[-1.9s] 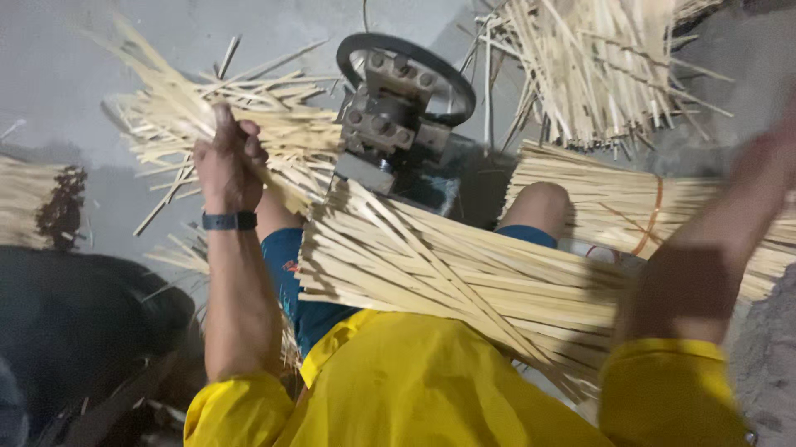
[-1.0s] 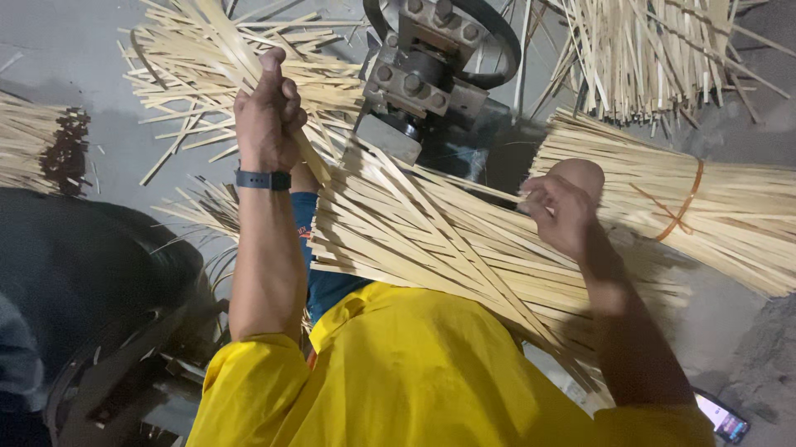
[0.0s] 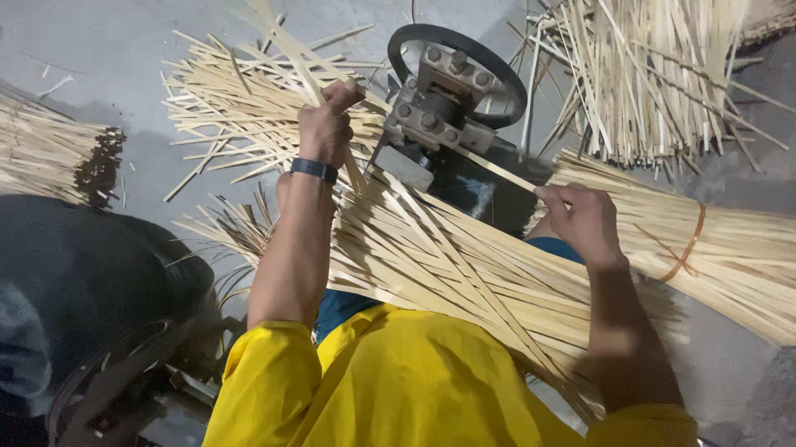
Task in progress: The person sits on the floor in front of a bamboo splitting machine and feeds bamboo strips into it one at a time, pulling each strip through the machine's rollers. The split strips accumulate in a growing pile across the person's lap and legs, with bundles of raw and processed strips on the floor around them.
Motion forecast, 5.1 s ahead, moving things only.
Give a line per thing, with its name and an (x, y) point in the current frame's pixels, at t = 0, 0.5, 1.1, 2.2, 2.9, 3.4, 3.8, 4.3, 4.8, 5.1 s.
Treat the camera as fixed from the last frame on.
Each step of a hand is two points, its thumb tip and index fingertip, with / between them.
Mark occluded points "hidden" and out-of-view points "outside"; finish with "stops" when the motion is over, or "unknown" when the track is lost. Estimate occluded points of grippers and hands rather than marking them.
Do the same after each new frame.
bunch of split bamboo strips: (313, 97) (272, 72) (271, 76) (277, 95) (332, 84) (273, 80) (270, 88) (318, 85) (244, 49) (383, 67)
flat bamboo strip: (479, 161) (291, 45) (277, 33) hidden hidden hidden hidden hidden hidden hidden
flat bamboo strip: hidden (494, 218) (500, 167) (266, 59) hidden hidden hidden hidden hidden hidden
flat bamboo strip: hidden hidden hidden (548, 201) (478, 157) hidden hidden hidden hidden hidden
flat bamboo strip: hidden hidden hidden hidden hidden hidden (563, 192) (490, 167) (293, 36) (433, 125)
left hand: (351, 82)/(353, 86) (298, 44)/(309, 48) (282, 53)/(305, 72) (288, 67)/(308, 76) (350, 62)/(365, 71) (277, 47)/(299, 50) (281, 62)/(298, 80) (356, 71)/(362, 87) (263, 1)/(283, 24) (434, 71)/(442, 79)
right hand: (542, 192)/(543, 190) (528, 231)/(525, 227) (543, 190)/(550, 181) (599, 233)/(603, 230) (517, 220)/(523, 206) (523, 246)/(522, 235) (611, 227)/(611, 225) (534, 194)/(537, 187) (528, 192)/(528, 183) (520, 121)/(523, 85)

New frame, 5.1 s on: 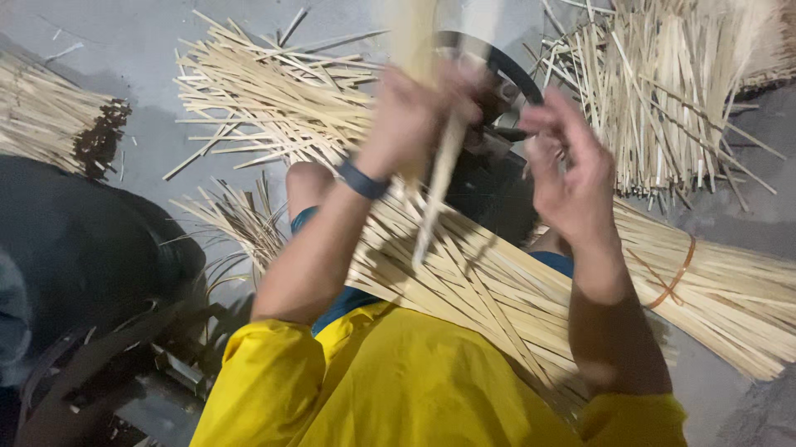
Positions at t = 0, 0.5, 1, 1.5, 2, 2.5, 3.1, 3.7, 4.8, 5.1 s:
bunch of split bamboo strips: (413, 68) (320, 65) (333, 98) (345, 75) (279, 68) (335, 83) (336, 86) (287, 111) (260, 143) (255, 153)
flat bamboo strip: hidden hidden (514, 186) (384, 89) hidden hidden hidden hidden hidden hidden
flat bamboo strip: hidden hidden hidden hidden (558, 212) (496, 174) (334, 56) (323, 79) (519, 111) (430, 57)
left hand: (462, 78)/(467, 87) (355, 43)/(379, 48) (366, 78)/(367, 86) (370, 51)/(380, 57) (296, 43)/(315, 51) (378, 73)/(379, 86) (368, 68)/(368, 81) (331, 118)/(326, 95) (299, 152)/(309, 146) (297, 165)/(306, 154)
right hand: (540, 134)/(545, 101) (673, 221)/(669, 231) (568, 220)/(572, 225) (506, 248)/(509, 243) (600, 246)/(601, 245) (538, 205)/(544, 197) (511, 213)/(515, 211) (458, 177)/(454, 162) (520, 133)/(498, 145) (413, 13)/(415, 14)

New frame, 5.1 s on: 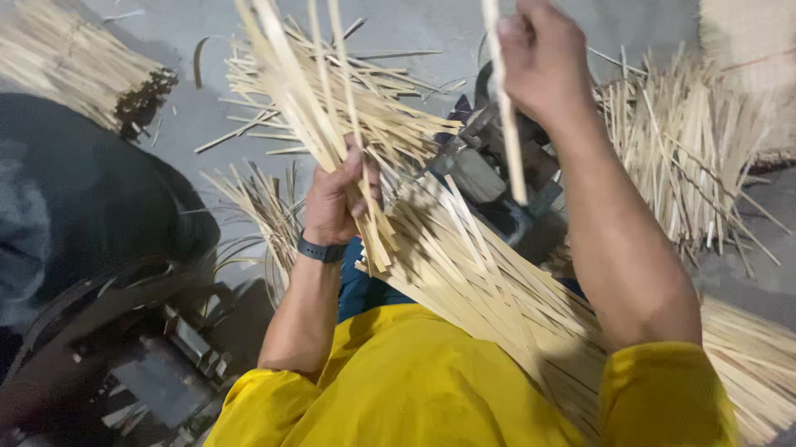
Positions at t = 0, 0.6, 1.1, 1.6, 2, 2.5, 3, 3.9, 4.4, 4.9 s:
bunch of split bamboo strips: (317, 134) (331, 142) (205, 78) (219, 131) (331, 160) (180, 189) hidden hidden hidden hidden
flat bamboo strip: hidden hidden (418, 167) (410, 117) (371, 149) hidden hidden hidden hidden hidden
flat bamboo strip: hidden hidden hidden hidden hidden (494, 240) (516, 260) (554, 219) (438, 97) hidden
left hand: (354, 152)/(362, 144) (391, 163)/(382, 155) (253, 52)/(227, 25) (226, 89)/(243, 99) (361, 167)/(366, 168) (198, 168)/(210, 174) (322, 296)/(295, 303) (412, 109)/(402, 96) (437, 77)/(442, 94) (373, 59)/(385, 59)
right hand: (495, 32)/(494, 34) (420, 181)/(425, 172) (529, 259)/(527, 254) (496, 202)/(495, 194) (408, 191)/(396, 205) (505, 253)/(497, 257) (566, 277)/(571, 268) (593, 256)/(592, 257) (523, 271)/(524, 265) (648, 292)/(643, 290)

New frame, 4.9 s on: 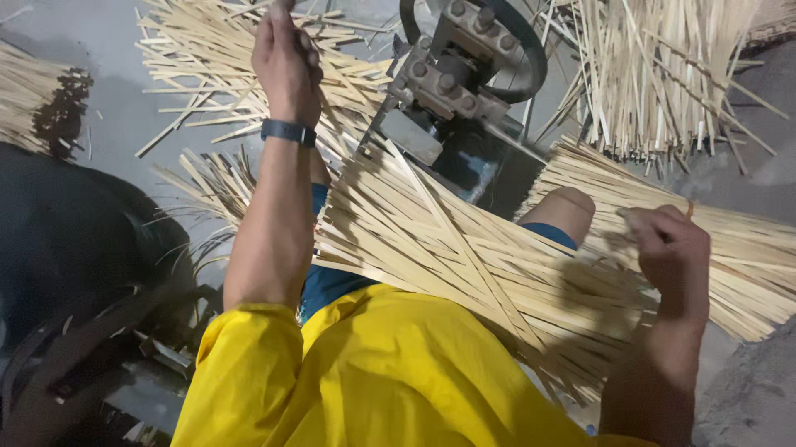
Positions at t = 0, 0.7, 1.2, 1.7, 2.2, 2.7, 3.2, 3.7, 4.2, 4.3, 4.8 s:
small bunch of thin bamboo strips: hidden (296, 40) (307, 48) (313, 57) (330, 42) (318, 41) (304, 41) (290, 40) (305, 55) (300, 54) (325, 56)
flat bamboo strip: hidden hidden (484, 198) (534, 170) (480, 132) (328, 52) (563, 20) hidden hidden hidden hidden
flat bamboo strip: hidden hidden hidden hidden hidden hidden (536, 156) (497, 140) hidden hidden hidden
flat bamboo strip: hidden hidden hidden hidden hidden hidden hidden hidden (479, 195) (504, 184) (494, 140)
left hand: (279, 13)/(295, 9) (307, 47)/(316, 52) (318, 53)/(325, 61) (341, 47)/(342, 54) (357, 26)/(364, 28) outside (422, 51)/(445, 38) (330, 18)/(326, 25) (326, 36)/(336, 53) (324, 37)/(333, 54) (357, 39)/(358, 49)
right hand: (629, 218)/(624, 217) (698, 117)/(705, 97) (527, 215)/(526, 209) (590, 207)/(589, 202) (536, 209)/(534, 197) (545, 197)/(553, 179) (602, 178)/(605, 183) (530, 162)/(535, 160) (517, 215)/(518, 211) (547, 210)/(545, 204) (521, 157)/(523, 149)

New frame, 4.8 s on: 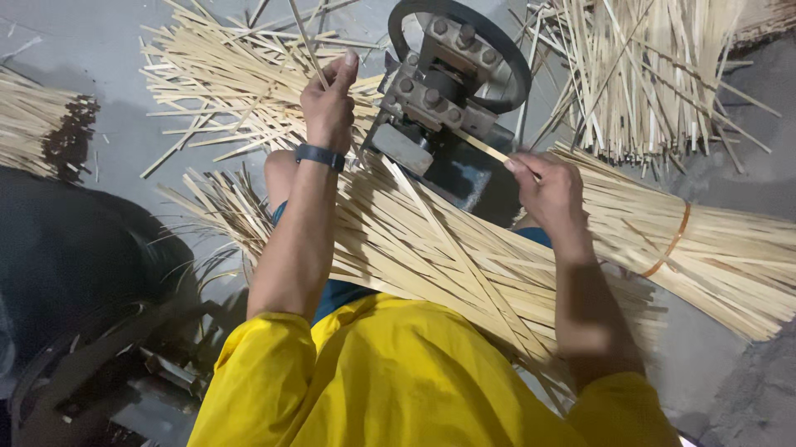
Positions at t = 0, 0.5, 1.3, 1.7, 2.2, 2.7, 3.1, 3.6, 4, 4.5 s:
small bunch of thin bamboo strips: (320, 75) (314, 84) (309, 81) (318, 77) (324, 61) (306, 64) (290, 66) (268, 70) (324, 67) hidden
flat bamboo strip: hidden hidden (517, 207) (509, 162) (469, 138) (327, 109) (597, 157) hidden hidden hidden
flat bamboo strip: hidden hidden (523, 237) (514, 194) (507, 197) (566, 193) (637, 188) (580, 199) (516, 162) (318, 47)
left hand: (349, 58)/(352, 67) (338, 66)/(342, 74) (330, 67)/(336, 76) (349, 62)/(352, 66) (345, 44)/(357, 54) (300, 7)/(308, 21) (501, 177)/(517, 168) (304, 49)/(317, 61) (359, 47)/(341, 48) (303, 15)/(316, 27)
right hand: (514, 164)/(515, 157) (521, 196)/(524, 193) (578, 222)/(578, 223) (567, 195)/(569, 192) (541, 196)/(542, 203) (515, 193)/(512, 180) (682, 100)/(669, 105) (658, 220)/(641, 220) (574, 184)/(559, 177) (543, 194)/(534, 191)

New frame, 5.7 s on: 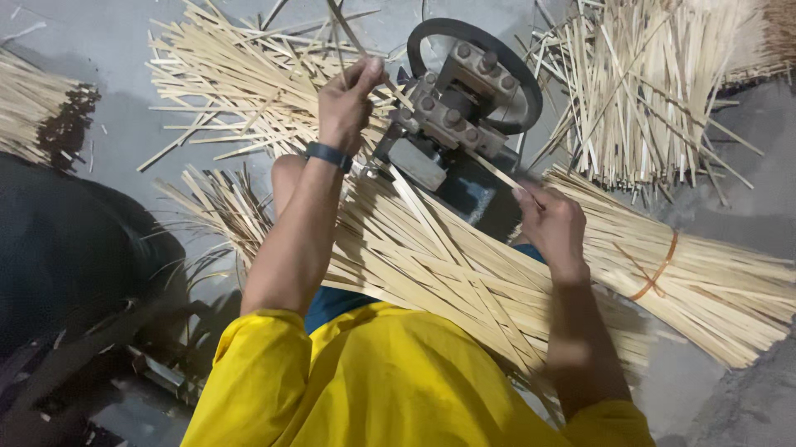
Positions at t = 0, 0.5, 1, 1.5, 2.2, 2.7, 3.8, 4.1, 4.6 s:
small bunch of thin bamboo strips: (342, 68) (325, 64) (305, 59) (315, 81) (320, 87) (330, 89) (303, 60) (532, 190) (219, 84)
flat bamboo strip: hidden (477, 225) (541, 203) (517, 226) (513, 184) (514, 186) hidden hidden hidden
left hand: (373, 63)/(372, 65) (307, 19)/(329, 27) (316, 49)/(328, 64) (349, 70)/(346, 82) (355, 74)/(353, 86) (360, 72)/(364, 86) (329, 55)/(349, 64) (537, 190)/(563, 187) (223, 63)/(259, 58)
right hand: (517, 191)/(523, 182) (517, 242)/(514, 239) (592, 232)/(592, 236) (559, 256)/(555, 256) (555, 220)/(563, 214) (541, 215)/(549, 207) (740, 269)/(729, 269) (730, 184)/(727, 180) (524, 236)/(521, 230)

